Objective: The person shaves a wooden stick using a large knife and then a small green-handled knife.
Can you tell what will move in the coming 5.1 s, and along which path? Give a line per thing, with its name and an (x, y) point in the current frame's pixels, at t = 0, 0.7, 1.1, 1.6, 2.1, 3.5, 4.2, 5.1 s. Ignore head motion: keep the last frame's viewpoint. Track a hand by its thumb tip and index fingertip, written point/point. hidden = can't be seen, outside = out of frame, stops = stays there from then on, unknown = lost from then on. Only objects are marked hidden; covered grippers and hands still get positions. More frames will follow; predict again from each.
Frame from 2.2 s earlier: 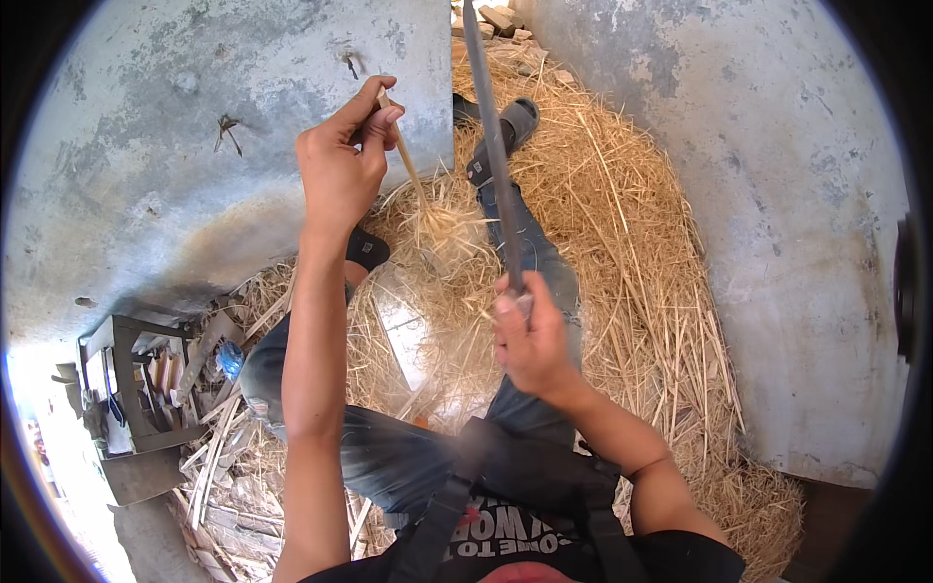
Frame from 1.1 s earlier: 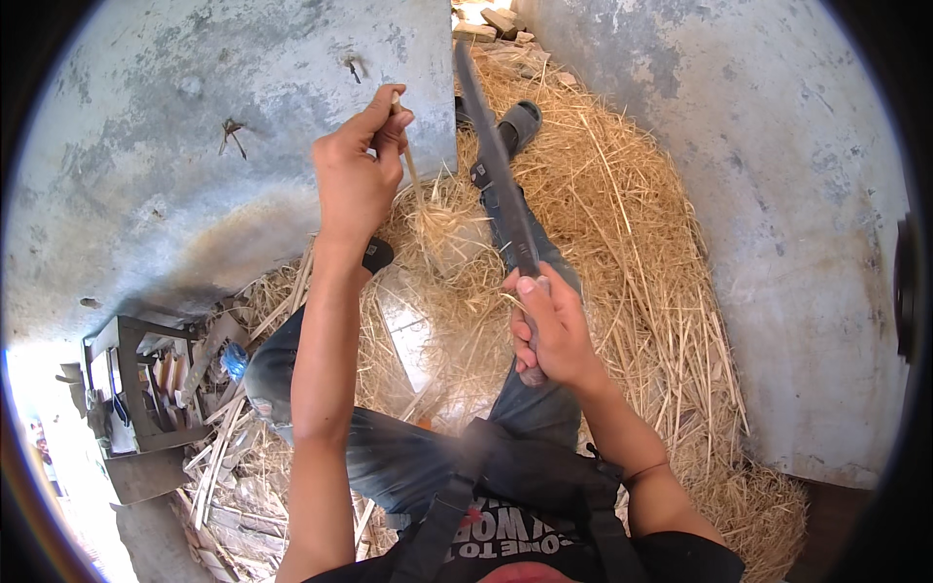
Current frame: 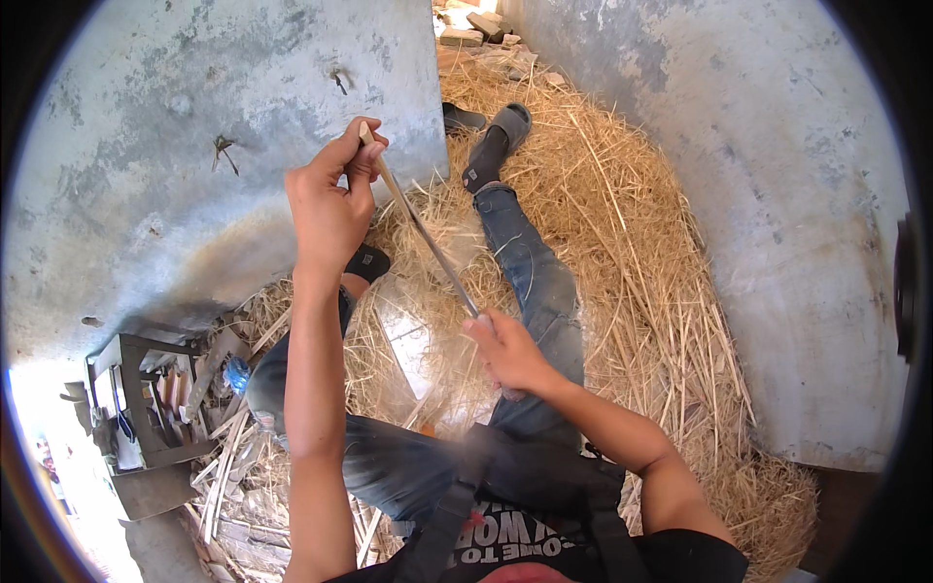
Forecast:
large dark-bladed knife: (449, 273) (477, 219) (476, 274) (466, 292) (559, 154) (522, 142) (494, 221) (440, 265)
thin wooden stick: (394, 189) (402, 178) (398, 187) (410, 184) (403, 170) (381, 182) (361, 193) (388, 192)
left hand: (365, 139)/(373, 115) (370, 136)/(368, 120) (363, 146)/(361, 128) (394, 126)/(390, 107) (383, 123)/(381, 107) (349, 128)/(351, 117) (322, 156)/(325, 144) (369, 124)/(366, 118)
right hand: (469, 317)/(474, 325) (496, 298)/(490, 304) (496, 316)/(490, 335) (482, 325)/(491, 318) (558, 239)/(542, 245) (507, 249)/(497, 252) (504, 285)/(498, 299) (469, 315)/(472, 319)

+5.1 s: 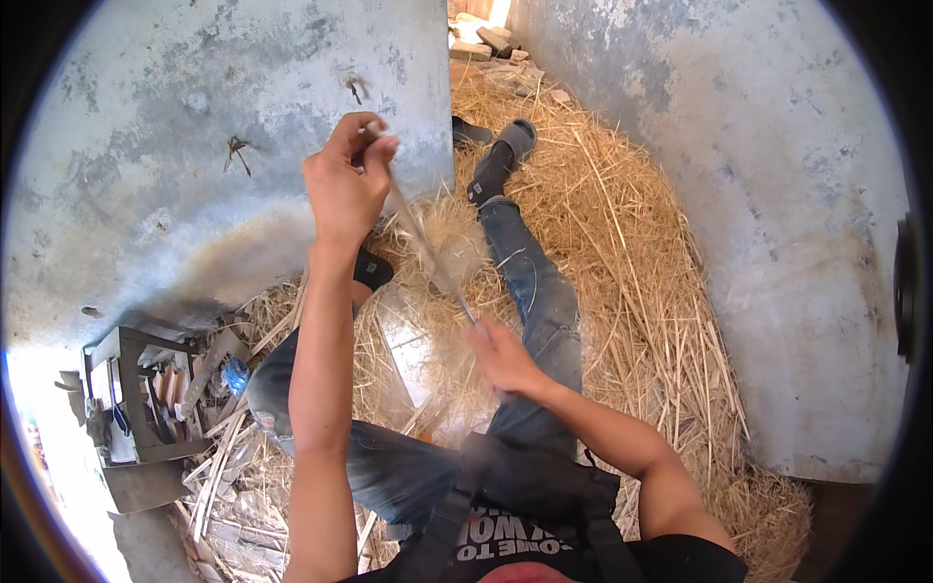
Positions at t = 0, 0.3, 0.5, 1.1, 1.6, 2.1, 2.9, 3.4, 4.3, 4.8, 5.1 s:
large dark-bladed knife: (445, 274) (499, 184) (459, 286) (459, 288) (450, 286) (441, 286) (521, 186) (516, 213) (480, 296) (466, 269) (459, 288)
left hand: (385, 135)/(382, 129) (375, 133)/(370, 126) (378, 129)/(374, 122) (390, 151)/(387, 148) (380, 161)/(377, 155) (392, 159)/(385, 154) (380, 148)/(379, 143) (373, 145)/(372, 142) (368, 124)/(357, 120) (364, 117)/(376, 145) (322, 110)/(363, 150)
right hand: (472, 323)/(474, 327) (507, 279)/(496, 291) (479, 342)/(480, 352) (480, 330)/(482, 343) (480, 320)/(480, 331) (467, 343)/(467, 359) (529, 269)/(516, 284) (521, 301)/(513, 301) (486, 325)/(487, 343) (485, 323)/(478, 340) (480, 336)/(476, 353)

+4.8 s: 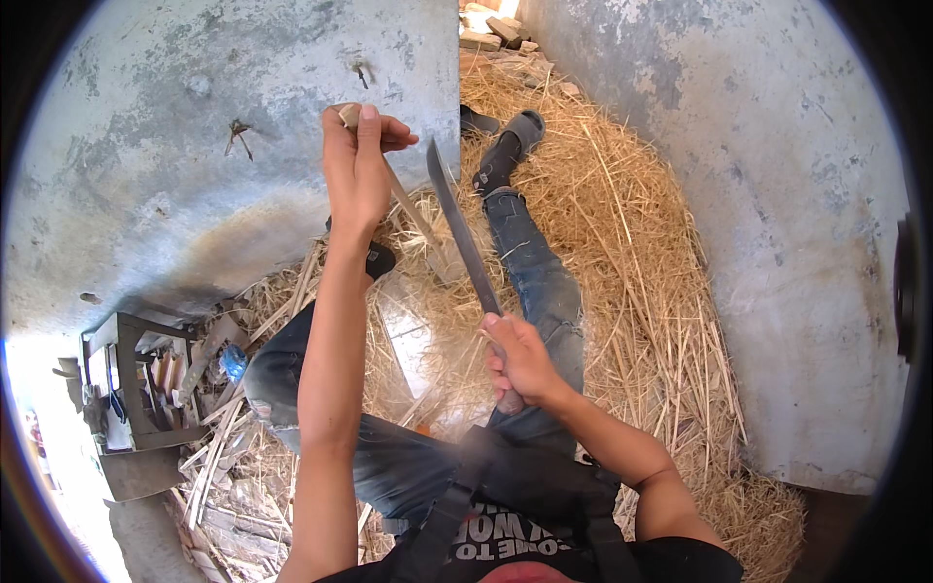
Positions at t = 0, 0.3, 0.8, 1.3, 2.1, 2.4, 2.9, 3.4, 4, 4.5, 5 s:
large dark-bladed knife: (472, 259) (464, 279) (455, 274) (457, 282) (542, 225) (505, 231) (551, 167) (525, 171) (490, 201) (482, 256) (462, 319)
thin wooden stick: (404, 198) (400, 189) (408, 198) (409, 203) (411, 200) (416, 187) (425, 217) (416, 216) (413, 216) (383, 209) (365, 231)
left hand: (371, 98)/(383, 128) (327, 91)/(369, 134) (350, 86)/(381, 133) (355, 87)/(380, 126) (334, 91)/(383, 124) (371, 95)/(396, 117) (370, 99)/(415, 131) (351, 110)/(392, 139) (345, 117)/(389, 147) (289, 140)/(343, 162) (251, 173)/(307, 186)
right hand: (490, 317)/(482, 333) (483, 329)/(479, 347) (500, 313)/(484, 331) (492, 321)/(479, 338) (560, 282)/(529, 303) (531, 296)/(506, 318) (552, 245)/(522, 268) (532, 259)/(502, 279) (491, 307)/(477, 317) (491, 317)/(482, 328) (467, 338)/(465, 355)

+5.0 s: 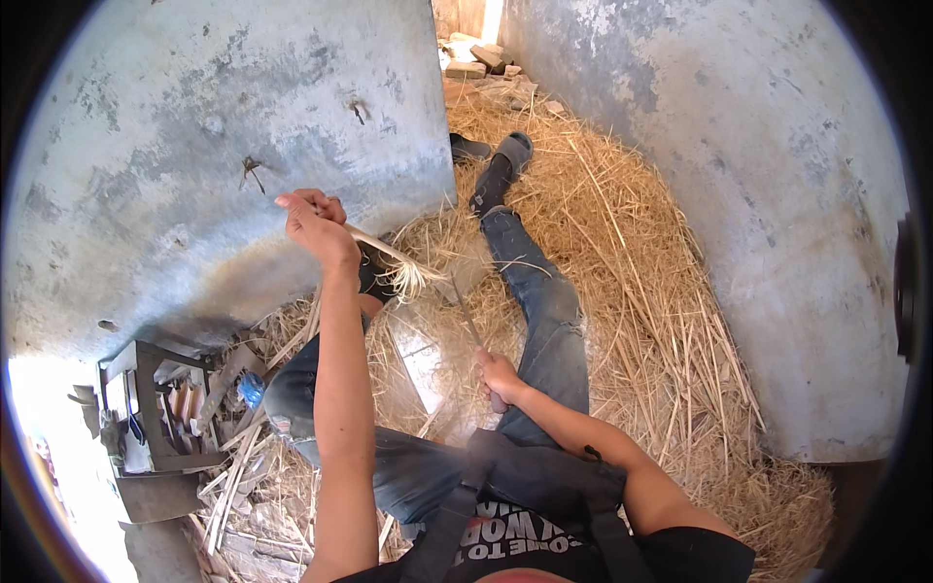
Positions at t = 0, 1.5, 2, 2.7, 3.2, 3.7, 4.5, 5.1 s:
large dark-bladed knife: (472, 331) (603, 215) (501, 239) (497, 243) (492, 215) (505, 249) (596, 177) (611, 182)
thin wooden stick: (376, 245) (567, 230) (454, 301) (421, 220) (429, 206) (421, 211) (433, 219) (427, 215)
left hand: (275, 197)/(324, 207) (444, 346)/(462, 360) (441, 235)/(453, 229) (354, 137)/(390, 155) (394, 139)/(414, 172) (370, 132)/(387, 166) (393, 120)/(410, 158) (387, 108)/(408, 139)
right hand: (478, 348)/(478, 366) (547, 248)/(556, 250) (478, 307)/(488, 296) (514, 314)/(497, 326) (514, 291)/(495, 303) (528, 283)/(510, 309) (573, 274)/(535, 287) (574, 274)/(527, 288)

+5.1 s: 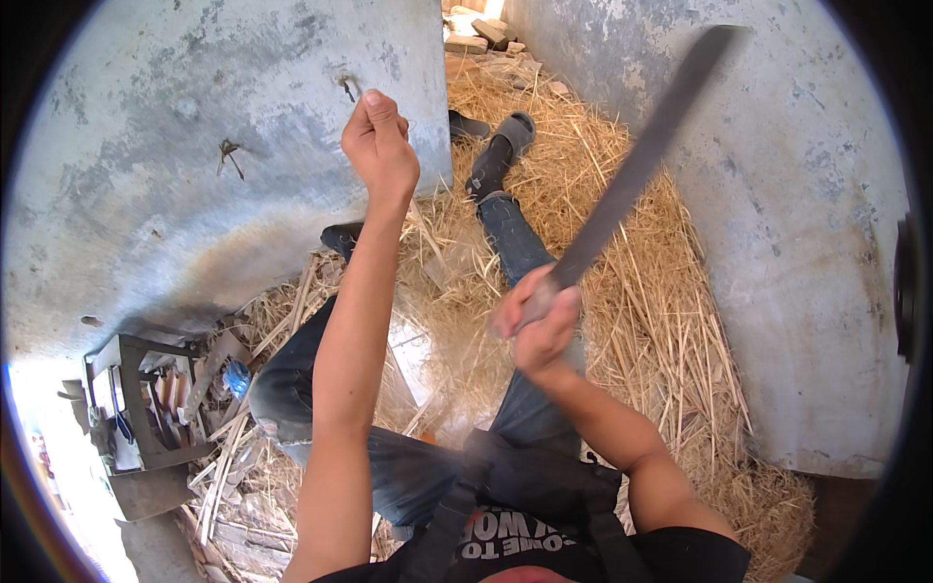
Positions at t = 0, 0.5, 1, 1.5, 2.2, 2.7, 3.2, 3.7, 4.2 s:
large dark-bladed knife: (627, 187) (515, 231) (463, 268) (583, 136) (628, 157) (474, 270) (496, 199) (621, 159) (481, 260)
thin wooden stick: (417, 216) (406, 188) (400, 199) (409, 206) (418, 213) (432, 215) (414, 198) (408, 212) (417, 220)
left hand: (372, 91)/(396, 127) (378, 98)/(377, 142) (348, 111)/(370, 166) (346, 113)/(377, 162) (356, 120)/(391, 165) (394, 107)/(417, 155) (356, 103)/(385, 150) (339, 117)/(372, 161) (366, 110)/(393, 160)
right hand: (579, 287)/(527, 297) (526, 288)/(514, 319) (495, 309)/(505, 339) (553, 250)/(518, 281) (552, 268)/(512, 287) (497, 296)/(488, 332) (505, 279)/(488, 305) (554, 272)/(511, 295) (513, 276)/(498, 315)

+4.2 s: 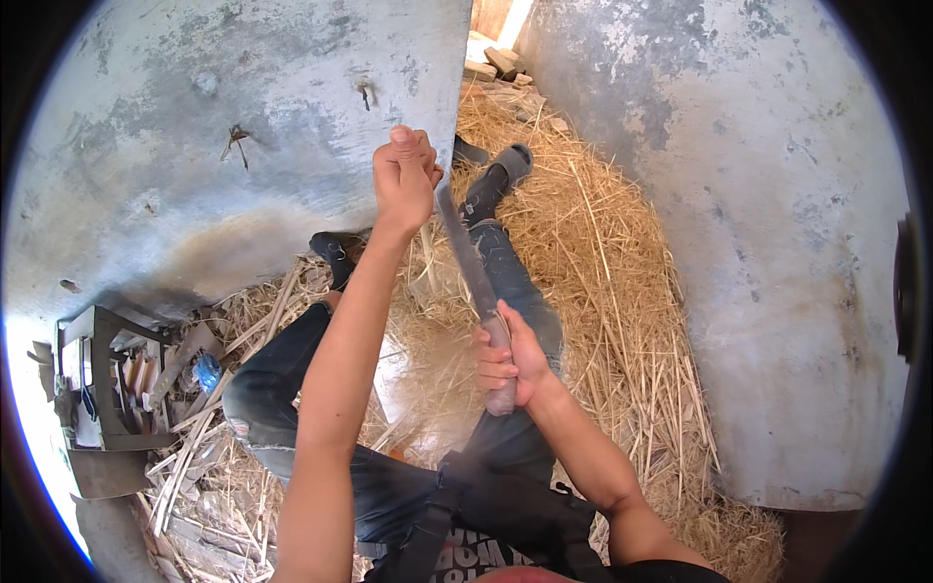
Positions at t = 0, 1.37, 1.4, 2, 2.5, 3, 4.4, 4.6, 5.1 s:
large dark-bladed knife: (477, 284) (450, 323) (450, 325) (457, 270) (463, 330) (449, 315) (475, 236) (494, 233) (543, 223)
thin wooden stick: (426, 236) (433, 244) (433, 243) (433, 236) (398, 236) hidden (393, 230) (407, 233) (428, 228)
left hand: (395, 121)/(410, 175) (409, 134)/(423, 186) (407, 137)/(421, 189) (395, 121)/(412, 172) (323, 139)/(352, 181) (386, 143)/(409, 182) (305, 149)/(341, 184) (329, 143)/(353, 182) (345, 151)/(379, 202)
right hand: (505, 303)/(487, 339) (461, 346)/(455, 367) (458, 354)/(454, 377) (461, 337)/(451, 358) (472, 343)/(463, 370) (476, 334)/(460, 366) (481, 309)/(463, 343) (445, 344)/(440, 360) (534, 321)/(502, 343)

